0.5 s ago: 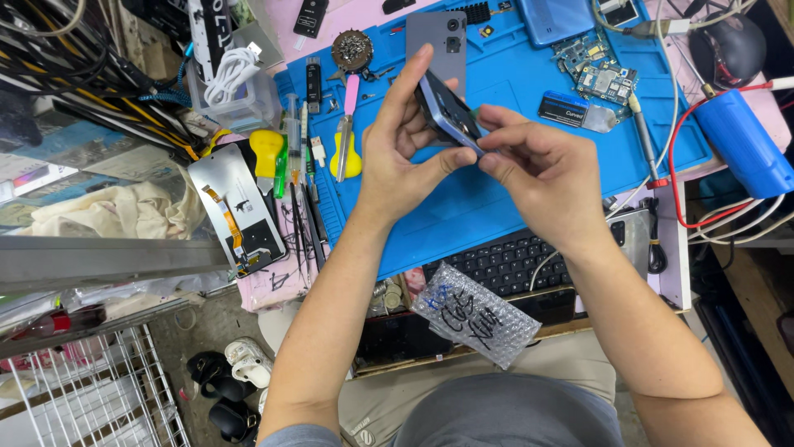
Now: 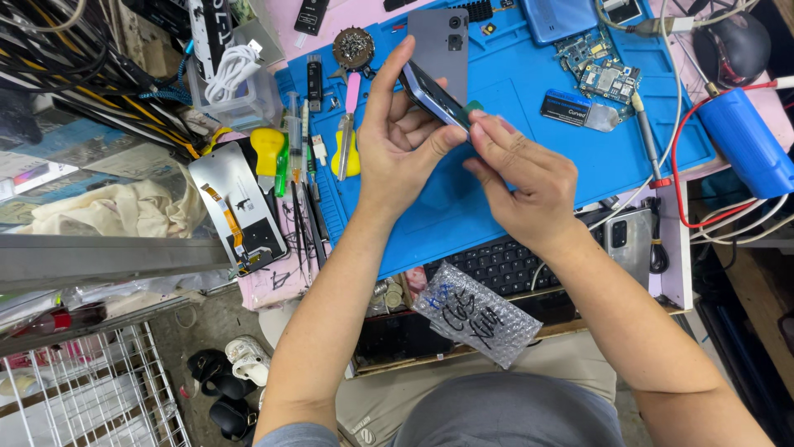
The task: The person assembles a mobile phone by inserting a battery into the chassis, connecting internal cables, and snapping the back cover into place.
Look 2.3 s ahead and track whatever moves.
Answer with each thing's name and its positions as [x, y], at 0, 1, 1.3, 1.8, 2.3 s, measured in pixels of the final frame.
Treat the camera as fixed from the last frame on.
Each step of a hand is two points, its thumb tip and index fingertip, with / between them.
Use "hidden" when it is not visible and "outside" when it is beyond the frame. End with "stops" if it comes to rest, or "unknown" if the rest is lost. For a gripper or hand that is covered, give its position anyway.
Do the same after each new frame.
blue phone chassis: [438, 98] [443, 107] [502, 133] [513, 145] [503, 151]
green plastic pry pick: [474, 109] [475, 121] [529, 132] hidden hidden
left hand: [459, 133]/[402, 51] [439, 109]/[406, 51] [451, 126]/[458, 87] [459, 145]/[460, 103] [465, 159]/[464, 108]
right hand: [469, 161]/[472, 128] [494, 150]/[490, 121] [563, 158]/[550, 136] [577, 161]/[568, 140] [574, 170]/[557, 143]

